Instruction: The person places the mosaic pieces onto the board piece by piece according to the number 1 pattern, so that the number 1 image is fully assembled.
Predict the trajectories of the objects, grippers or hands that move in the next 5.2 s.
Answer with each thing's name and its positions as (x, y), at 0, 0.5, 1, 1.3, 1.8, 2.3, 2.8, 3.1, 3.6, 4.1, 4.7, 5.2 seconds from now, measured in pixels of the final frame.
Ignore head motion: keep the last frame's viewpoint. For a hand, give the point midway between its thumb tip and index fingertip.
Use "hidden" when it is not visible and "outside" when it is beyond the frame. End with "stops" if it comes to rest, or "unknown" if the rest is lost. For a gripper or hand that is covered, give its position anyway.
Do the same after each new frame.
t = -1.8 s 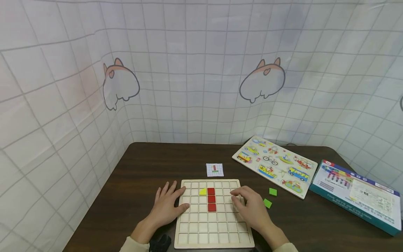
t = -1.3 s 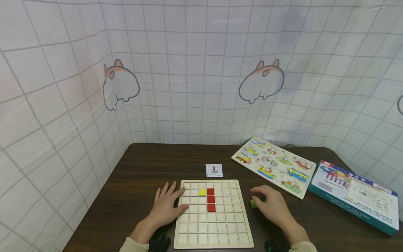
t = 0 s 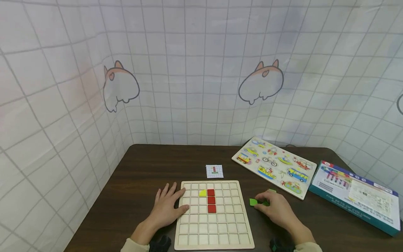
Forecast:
green square mosaic tile: (253, 202) (249, 202) (249, 200) (242, 199) (227, 205) (217, 208) (207, 212) (205, 215) (204, 217) stops
right hand: (251, 200) (247, 201) (247, 199) (241, 197) (226, 204) (218, 207) (207, 211) (205, 213) (204, 214) (203, 215) (206, 210) (225, 196)

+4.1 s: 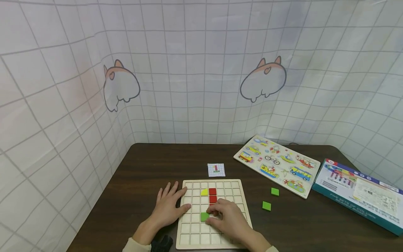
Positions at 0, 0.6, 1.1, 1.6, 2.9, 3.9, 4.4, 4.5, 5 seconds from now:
green square mosaic tile: (275, 191) (275, 191) (275, 191) hidden (272, 192) (269, 190) (249, 192) (245, 196) (231, 207)
right hand: (205, 214) (208, 209) (227, 196) (251, 187) (271, 190) (267, 190) (248, 191) (243, 194) (229, 205)

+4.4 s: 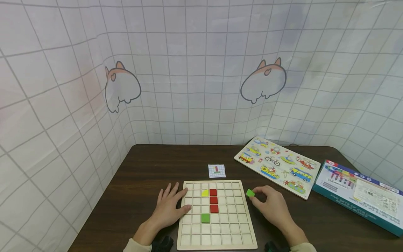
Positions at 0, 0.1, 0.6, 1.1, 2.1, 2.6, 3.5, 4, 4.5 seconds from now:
green square mosaic tile: (250, 193) (245, 197) (231, 208) (223, 213) (216, 218) stops
right hand: (248, 192) (244, 195) (230, 206) (222, 210) (216, 214) (216, 214) (217, 211) (232, 199) (249, 192)

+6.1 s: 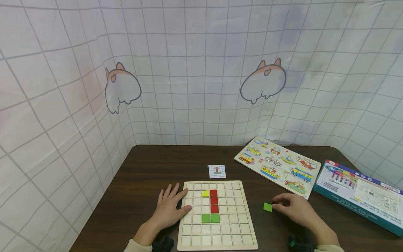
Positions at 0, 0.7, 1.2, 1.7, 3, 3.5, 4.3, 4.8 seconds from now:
green square mosaic tile: (268, 207) (265, 205) (263, 204) (261, 203) (245, 205) (236, 211) (231, 213) (228, 216)
right hand: (268, 200) (263, 203) (261, 202) (259, 200) (242, 202) (234, 208) (230, 212) (227, 213)

